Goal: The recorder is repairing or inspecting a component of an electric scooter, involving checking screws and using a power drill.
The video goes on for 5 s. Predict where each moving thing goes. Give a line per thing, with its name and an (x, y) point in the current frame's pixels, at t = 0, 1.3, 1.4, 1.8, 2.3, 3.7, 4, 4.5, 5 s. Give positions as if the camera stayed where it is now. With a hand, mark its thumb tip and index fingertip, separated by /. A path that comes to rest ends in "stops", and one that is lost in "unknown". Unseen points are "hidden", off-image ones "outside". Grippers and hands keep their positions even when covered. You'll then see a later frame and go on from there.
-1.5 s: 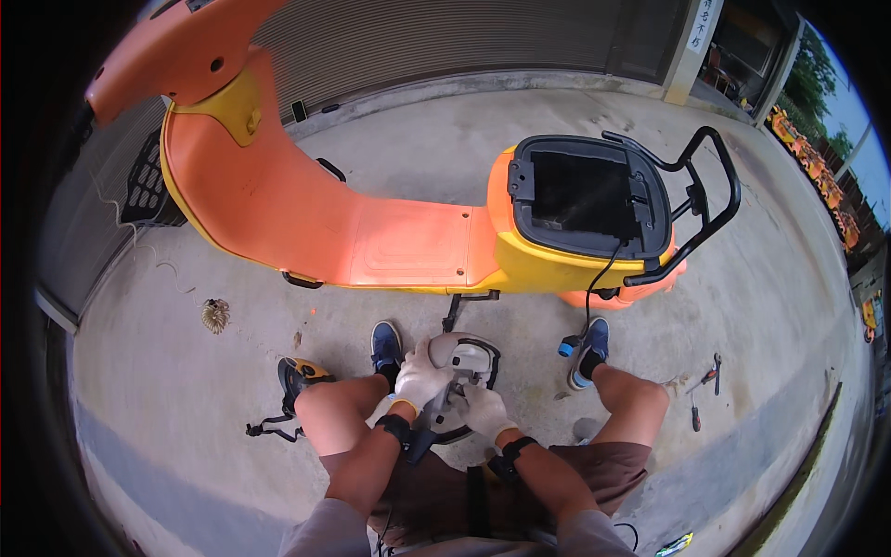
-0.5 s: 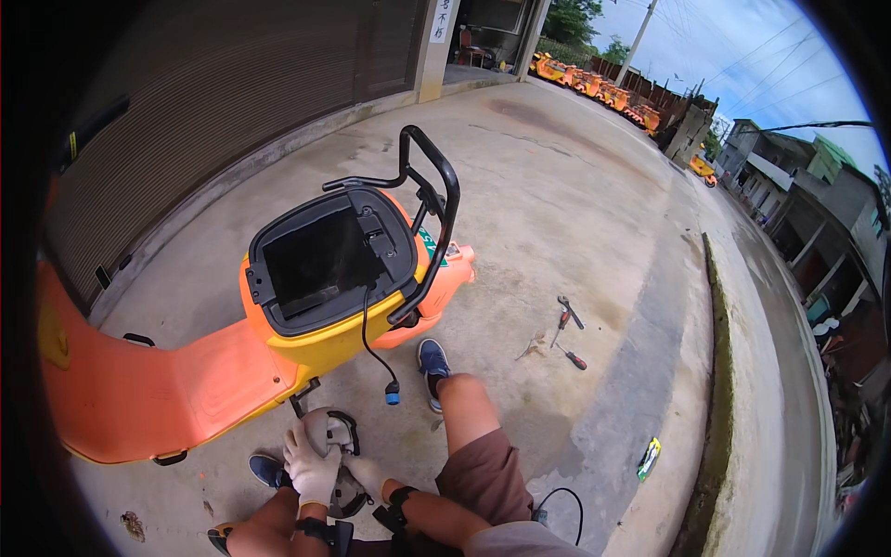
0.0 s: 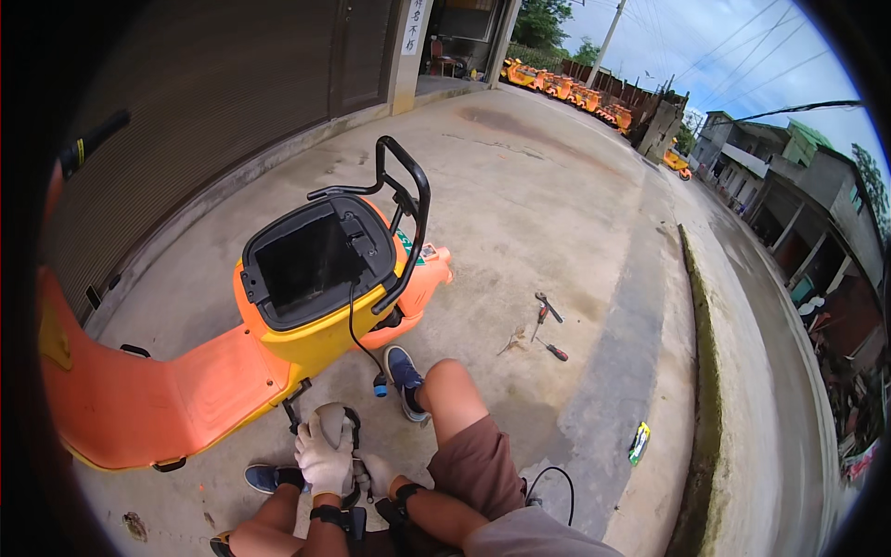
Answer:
gray scooter seat with white underside: (334, 446) (315, 442) (315, 443) (313, 442) (314, 444) (306, 445) (311, 443) (313, 452) (321, 439)
metal wrench: hidden (340, 474) (341, 476) (337, 481) (337, 481) (353, 449) hidden hidden hidden
left hand: (346, 436)/(312, 417) (314, 443)/(284, 425) (313, 443)/(284, 425) (299, 443)/(281, 426) (299, 443)/(283, 427) (312, 447)/(287, 425) (324, 452)/(291, 425) (312, 446)/(290, 428) (316, 434)/(291, 420)
right hand: (354, 448)/(358, 462) (327, 456)/(337, 464) (328, 459)/(339, 467) (325, 459)/(333, 469) (326, 460)/(338, 469) (339, 422)/(346, 434) (297, 417)/(302, 417) (286, 431)/(298, 429) (281, 439)/(289, 429)

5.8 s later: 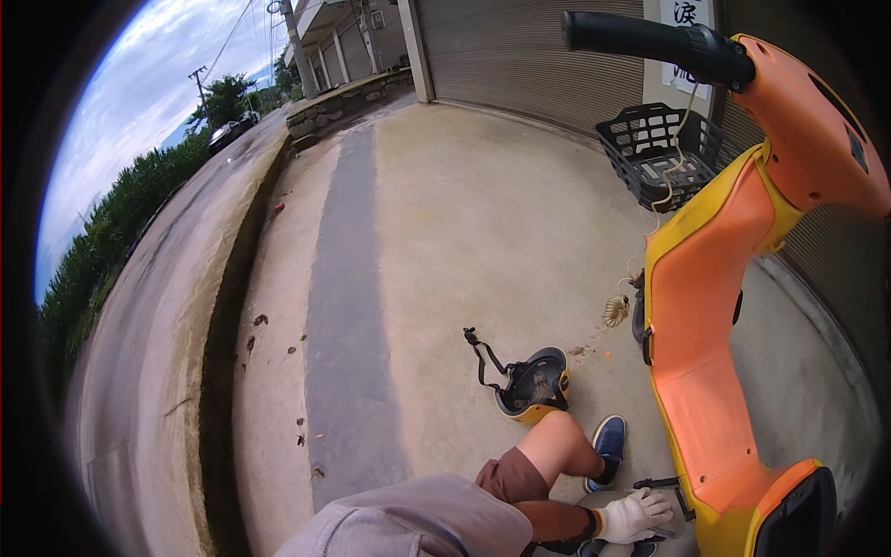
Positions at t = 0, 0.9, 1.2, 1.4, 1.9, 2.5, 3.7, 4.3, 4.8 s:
gray scooter seat with white underside: (638, 540) (648, 529) (645, 531) (643, 529) (633, 524) (636, 515) (627, 507) (628, 508) (631, 513)
metal wrench: hidden hidden hidden hidden hidden hidden (656, 466) (660, 476) (662, 484)
silver metal bracket plate: hidden hidden hidden hidden (618, 513) (619, 509) (578, 538) (588, 550) outside
left hand: (648, 534)/(670, 513) (634, 540)/(660, 521) (623, 538)/(652, 525) (623, 532)/(653, 520) (635, 517)/(657, 500) (642, 496)/(663, 480) (655, 473)/(662, 458) (649, 493)/(667, 466) (656, 497)/(671, 471)
right hand: (630, 498)/(649, 493) (614, 521)/(611, 525) (606, 521)/(608, 526) (607, 519)/(606, 523) (607, 500)/(605, 502) (615, 496)/(609, 509) (583, 538)/(586, 540) outside/(592, 556) outside

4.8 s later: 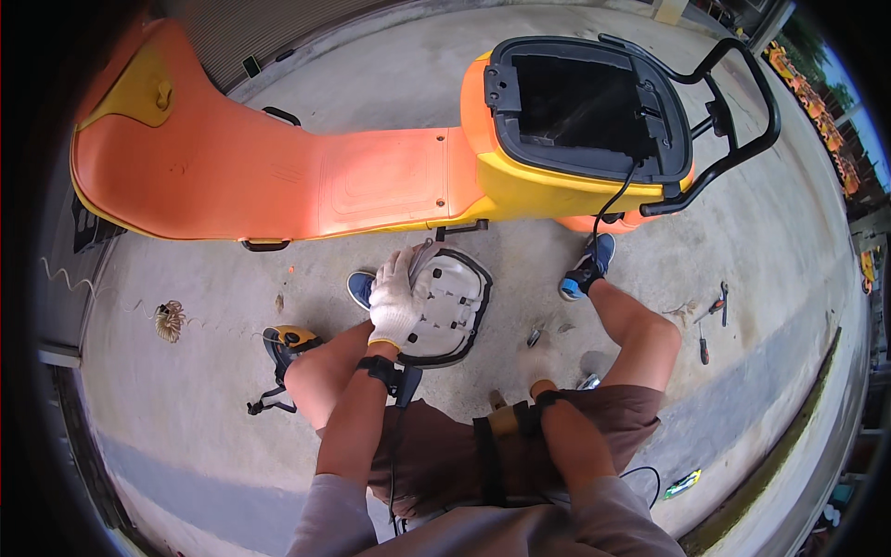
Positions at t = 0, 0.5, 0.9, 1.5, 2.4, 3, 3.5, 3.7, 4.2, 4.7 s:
gray scooter seat with white underside: (440, 305) (444, 293) (445, 289) stops
silver metal bracket plate: (535, 338) (517, 344) stops
right hand: (524, 342)/(537, 336) (486, 371)/(494, 359) (481, 365)/(487, 363) (472, 333)/(482, 344) (461, 333)/(471, 337) (470, 340)/(474, 340) (472, 337)/(484, 339) (470, 335)/(484, 337) (464, 338)/(476, 338) (465, 330)/(479, 331)

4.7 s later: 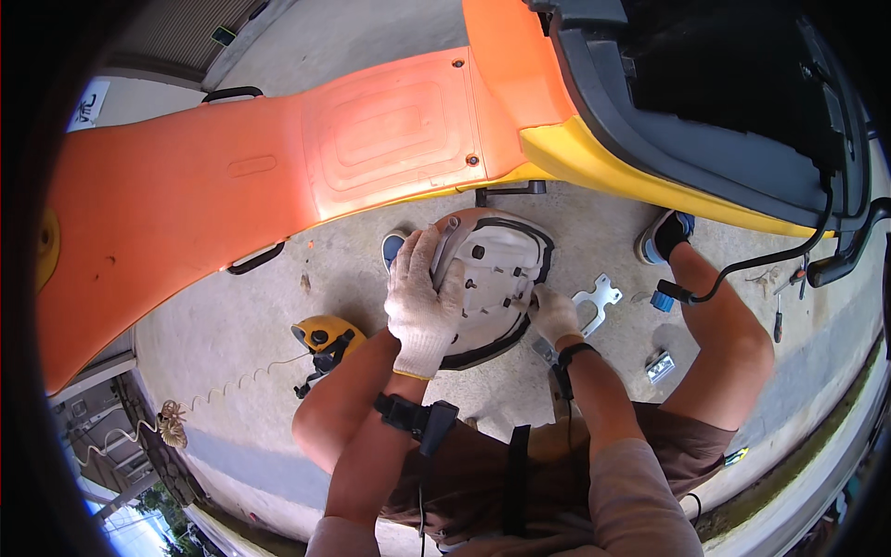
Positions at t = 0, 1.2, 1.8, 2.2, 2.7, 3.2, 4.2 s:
gray scooter seat with white underside: (484, 285) (494, 304) stops
metal wrench: (443, 246) (467, 247) (465, 247) (467, 245) (458, 248) (463, 248) (446, 251)
left hand: (453, 267)/(432, 230) (478, 265)/(469, 230) (471, 260)/(469, 231) (478, 263)/(468, 231) (465, 260)/(463, 234) (473, 264)/(461, 233) (457, 264)/(454, 242)
right hand: (521, 303)/(538, 302) (499, 299)/(505, 281) (497, 289)/(503, 268) (496, 294)/(502, 273) (498, 295)/(501, 275) (492, 291)/(494, 280) (540, 308)/(546, 301)

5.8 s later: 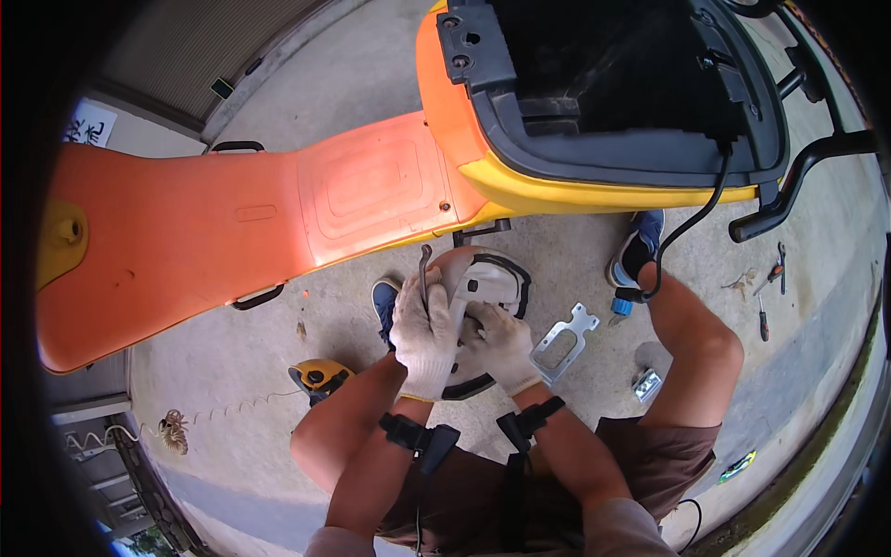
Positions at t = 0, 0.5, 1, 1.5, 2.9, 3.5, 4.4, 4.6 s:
gray scooter seat with white underside: (471, 317) (469, 318) (468, 317) (468, 321) (472, 320) (464, 317) (457, 300) (459, 300)
right hand: (471, 325)/(472, 313) (468, 327)/(467, 312) (469, 320)/(469, 302) (466, 320)/(468, 306) (471, 322)/(478, 302) (539, 330)/(542, 322) (503, 335)/(511, 330) (503, 332)/(511, 328)

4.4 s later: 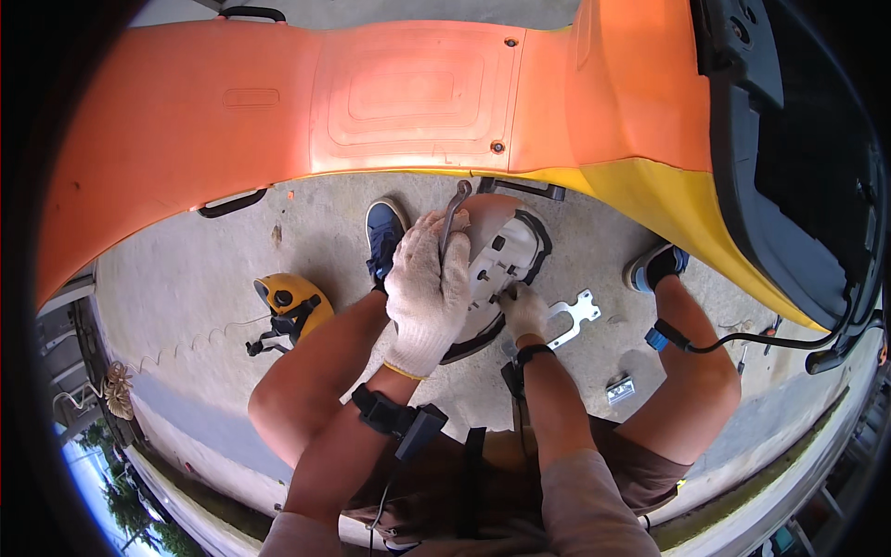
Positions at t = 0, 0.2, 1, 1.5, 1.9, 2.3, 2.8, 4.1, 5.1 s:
gray scooter seat with white underside: (487, 272) (489, 273) (483, 291) (486, 294) (486, 295) (488, 310) (481, 306) hidden (704, 388)
metal wrench: (448, 226) (443, 223) (446, 218) (450, 220) (439, 217) (445, 243) (429, 249) (299, 270) (387, 285)
left hand: (457, 242)/(457, 221) (451, 238)/(452, 216) (456, 236)/(453, 215) (458, 237)/(455, 215) (450, 234)/(449, 215) (455, 259)/(451, 234) (441, 264)/(440, 241) (326, 278)/(351, 253) (416, 297)/(439, 296)
right hand: (500, 296)/(508, 292) (500, 293)/(510, 289) (471, 300)/(464, 298) (467, 304)/(470, 292) (465, 312)/(476, 295) (465, 313)/(472, 320) (460, 311)/(455, 315) unknown

